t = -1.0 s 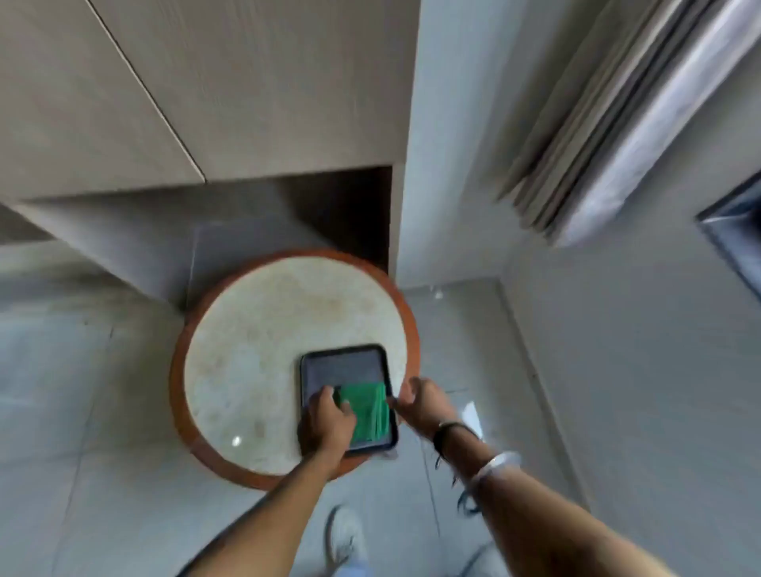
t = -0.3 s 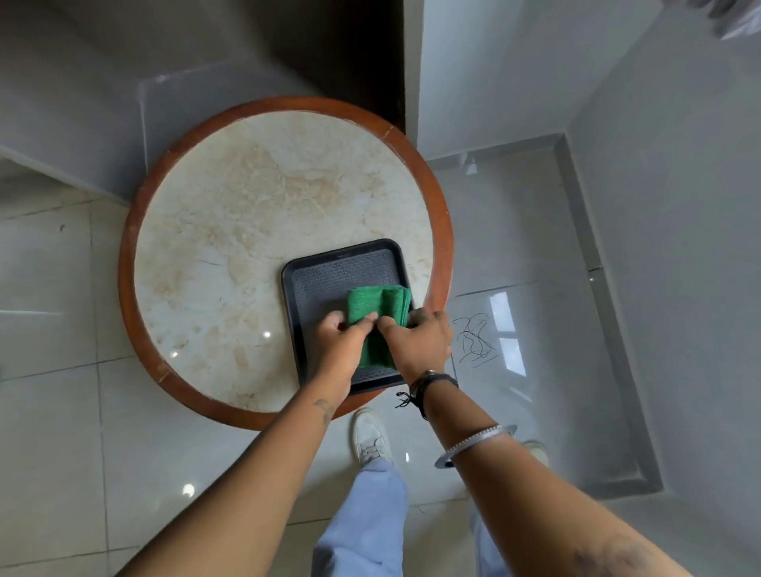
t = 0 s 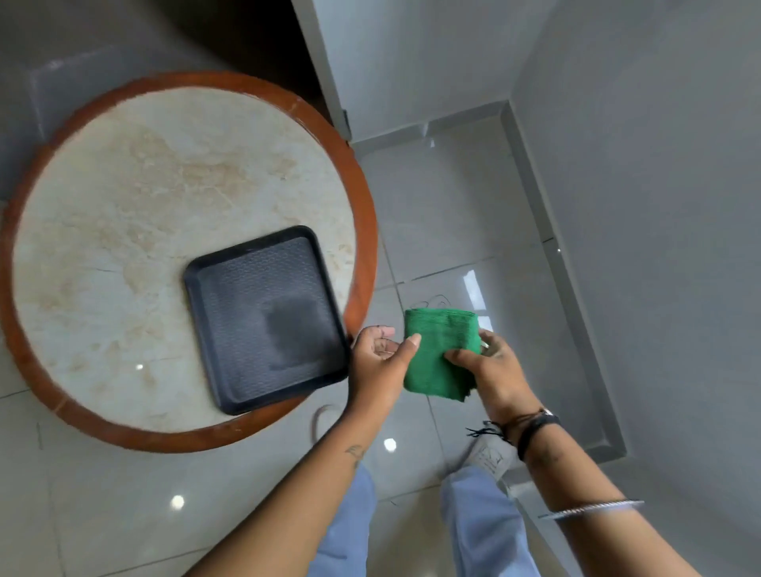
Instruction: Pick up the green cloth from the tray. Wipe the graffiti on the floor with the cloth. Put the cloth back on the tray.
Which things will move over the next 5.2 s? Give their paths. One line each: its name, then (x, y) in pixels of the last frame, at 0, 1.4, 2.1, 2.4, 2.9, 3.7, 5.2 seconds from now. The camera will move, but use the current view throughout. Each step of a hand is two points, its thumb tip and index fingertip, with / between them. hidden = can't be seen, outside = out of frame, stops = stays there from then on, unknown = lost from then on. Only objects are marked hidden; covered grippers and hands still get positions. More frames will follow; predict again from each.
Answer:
green cloth: (441, 352) (428, 352) (437, 355) (412, 302) (434, 361) (430, 303) (289, 344)
left hand: (415, 340)/(398, 336) (409, 371)/(392, 318) (408, 370)/(392, 318) (408, 370)/(391, 319) (409, 370)/(387, 322) (407, 366)/(391, 322) (281, 360)/(271, 353)
right hand: (448, 359)/(455, 343) (431, 380)/(428, 352) (434, 377)/(433, 351) (409, 326)/(410, 303) (436, 383)/(436, 359) (425, 330)/(430, 307) (306, 356)/(323, 345)

